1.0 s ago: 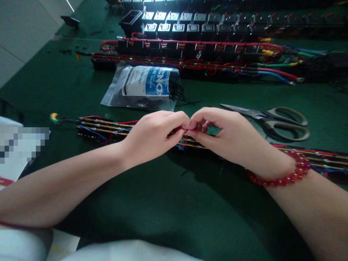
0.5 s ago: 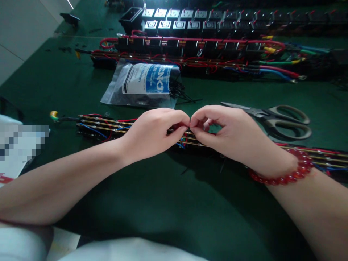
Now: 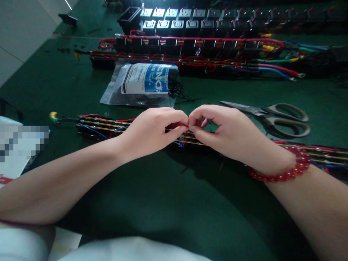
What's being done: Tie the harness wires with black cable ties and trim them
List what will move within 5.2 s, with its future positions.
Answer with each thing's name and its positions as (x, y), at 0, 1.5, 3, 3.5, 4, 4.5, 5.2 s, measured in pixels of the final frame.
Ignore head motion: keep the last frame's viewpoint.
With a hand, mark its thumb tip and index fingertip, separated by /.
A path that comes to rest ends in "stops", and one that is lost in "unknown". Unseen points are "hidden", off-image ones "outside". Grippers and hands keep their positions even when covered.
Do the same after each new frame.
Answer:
left hand: (184, 126)/(186, 128) (182, 121)/(183, 124) (180, 120)/(183, 122) (181, 119)/(182, 121) (178, 118)/(181, 121) (177, 116)/(179, 120) (182, 122)/(184, 124)

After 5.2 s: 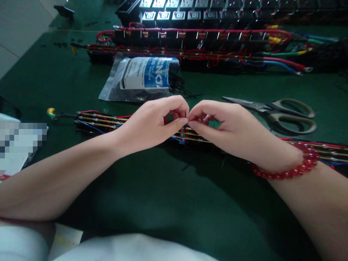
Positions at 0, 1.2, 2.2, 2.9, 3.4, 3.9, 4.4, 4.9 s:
black cable tie: (188, 118) (187, 115) (189, 114) (189, 116) (191, 112) (194, 120) (193, 116) (193, 116)
left hand: (183, 118)/(185, 121) (177, 117)/(184, 115) (179, 115)/(188, 111) (194, 162)/(190, 162) (194, 134)/(191, 140) (186, 127)/(188, 131) (183, 117)/(191, 118) (171, 121)/(185, 126)
right hand: (190, 123)/(187, 126) (188, 124)/(183, 130) (194, 123)/(185, 129) (195, 121)/(188, 130) (193, 112)/(190, 128) (188, 119)/(194, 121) (193, 109)/(193, 117) (194, 109)/(195, 115)

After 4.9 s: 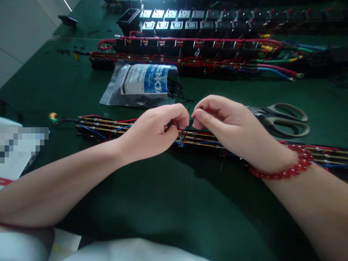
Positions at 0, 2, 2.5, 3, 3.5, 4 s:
left hand: (170, 125)/(184, 129) (217, 214)/(183, 197) (168, 136)/(165, 144) (165, 135)/(164, 141) (161, 138)/(164, 148) (174, 145)/(171, 153)
right hand: (192, 113)/(193, 119) (190, 112)/(193, 117) (186, 120)/(188, 124) (185, 125)/(188, 129) (186, 129)/(188, 131) (185, 131)/(187, 134)

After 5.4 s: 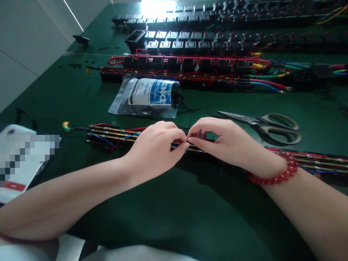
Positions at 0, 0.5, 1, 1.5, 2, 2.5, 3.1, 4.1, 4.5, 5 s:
left hand: (184, 140)/(184, 145) (186, 141)/(186, 145) (188, 140)/(184, 145) (188, 140)/(185, 144) (184, 137)/(183, 141) (185, 137)/(184, 141) (187, 136)/(184, 138) (184, 138)/(185, 141) (183, 141)/(184, 144) (181, 144)/(185, 146)
right hand: (189, 137)/(189, 139) (189, 138)/(189, 140) (190, 137)/(188, 139) (190, 137)/(189, 141) (189, 137)/(188, 141) (190, 134)/(188, 138) (190, 137)/(189, 140) (191, 140)/(191, 145) (196, 140)/(197, 148) (191, 142)/(190, 148)

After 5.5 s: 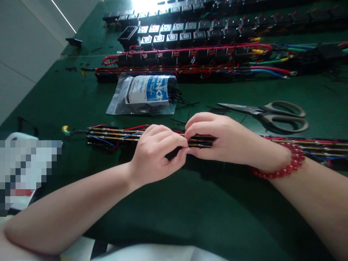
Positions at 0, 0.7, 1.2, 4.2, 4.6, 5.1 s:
scissors with grey-green handles: (263, 113) (263, 113) (263, 113) hidden (231, 131) (219, 131)
left hand: (185, 144)/(185, 148) (187, 148)/(189, 153) (187, 156)/(191, 164) (173, 136)/(196, 118) stops

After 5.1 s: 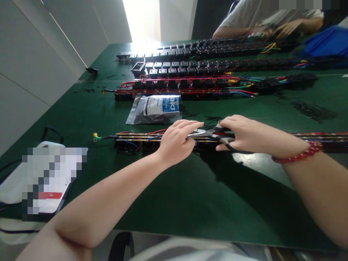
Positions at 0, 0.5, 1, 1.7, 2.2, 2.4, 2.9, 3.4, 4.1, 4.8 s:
scissors with grey-green handles: (216, 135) (215, 135) (214, 135) (264, 110) (279, 129) (281, 136) (272, 136) (267, 136) (263, 132) (286, 128)
black cable tie: (194, 127) (194, 127) (194, 127) (194, 127) (194, 127) (230, 131) (229, 129) (229, 126) (227, 126) hidden
left hand: (185, 137)/(202, 124) (186, 136)/(203, 125) (186, 136)/(202, 124) (190, 132)/(197, 125) (213, 128)/(215, 131) (228, 129)/(223, 133) (229, 127)/(225, 130) (229, 127)/(226, 130) (223, 124)/(223, 127) (231, 157)/(216, 165)
right hand: (214, 149)/(217, 135) (212, 148)/(218, 137) (210, 146)/(216, 136) (252, 119)/(263, 116) (279, 143)/(286, 139) (286, 148)/(288, 143) (272, 148)/(279, 145) (267, 148)/(273, 145) (258, 143)/(272, 142) (280, 142)/(280, 138)

